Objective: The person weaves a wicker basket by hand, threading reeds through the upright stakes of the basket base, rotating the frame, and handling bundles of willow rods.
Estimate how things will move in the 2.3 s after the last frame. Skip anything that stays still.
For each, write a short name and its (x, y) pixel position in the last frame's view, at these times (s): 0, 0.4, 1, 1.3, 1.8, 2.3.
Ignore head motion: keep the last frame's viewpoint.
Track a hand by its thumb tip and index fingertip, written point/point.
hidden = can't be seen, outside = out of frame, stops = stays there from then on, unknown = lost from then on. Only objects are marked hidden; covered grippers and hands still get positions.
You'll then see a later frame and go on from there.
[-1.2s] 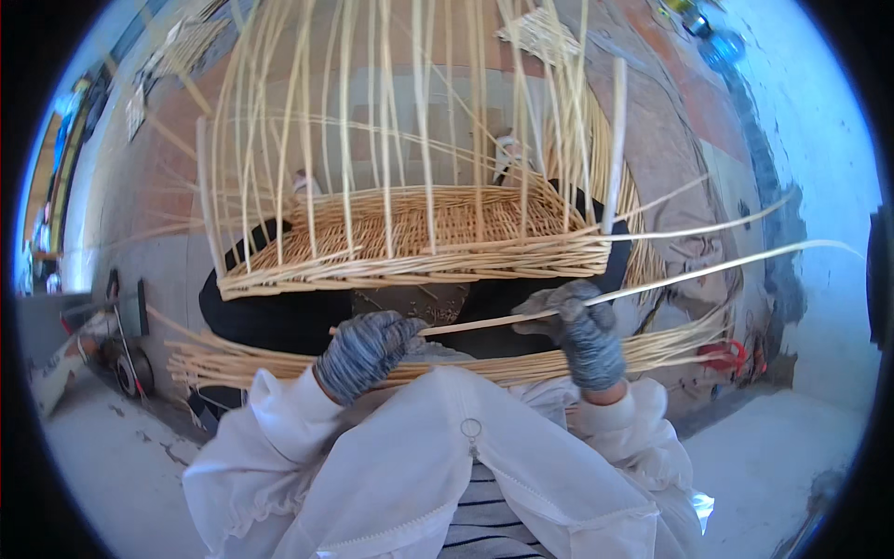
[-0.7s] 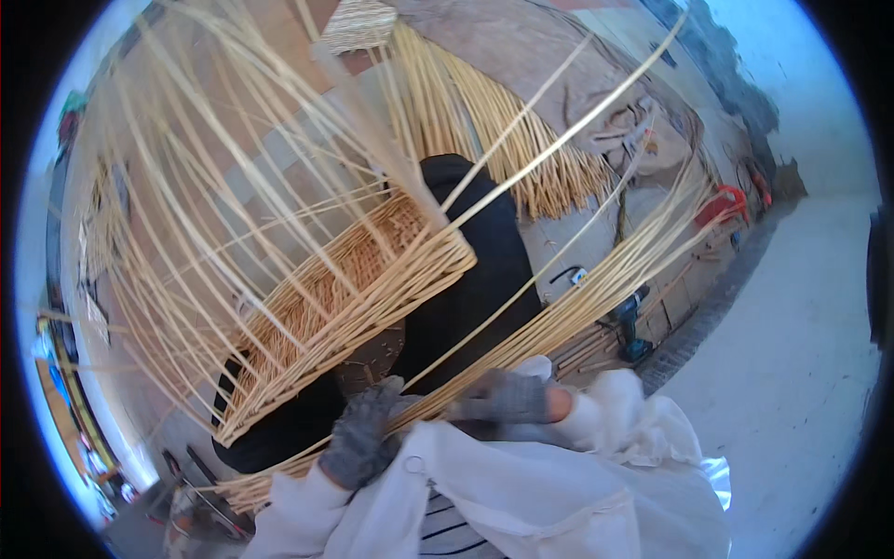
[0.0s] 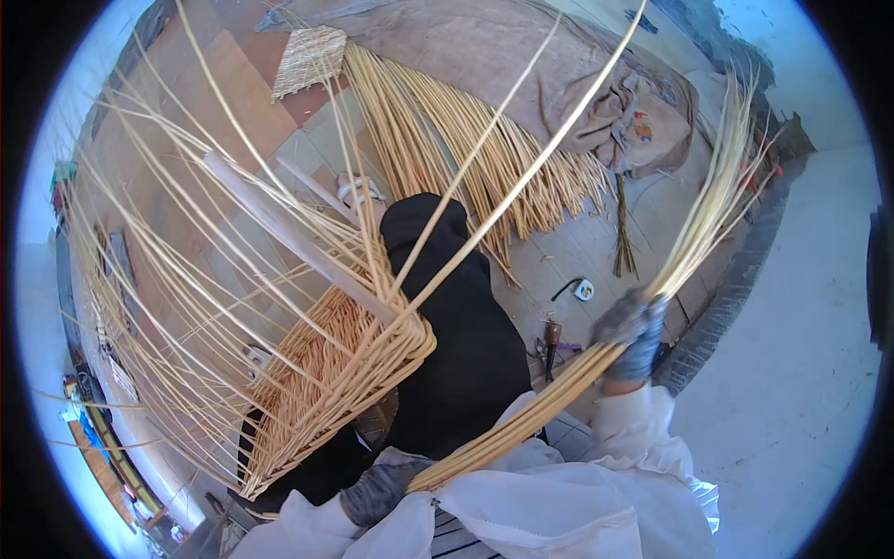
bundle of willow rods: (594, 363) (470, 298) (469, 269) (588, 214) (631, 287) (556, 226)
left hand: (431, 491)/(435, 467) (417, 476)/(409, 453) (503, 317)/(498, 306) (567, 219)/(567, 194) (588, 452)/(584, 384) (579, 328)/(577, 304)
right hand: (656, 297)/(638, 313) (475, 229)/(491, 219) (456, 141)/(456, 143) (597, 89)/(593, 95) (607, 332)/(610, 270) (553, 194)/(548, 176)

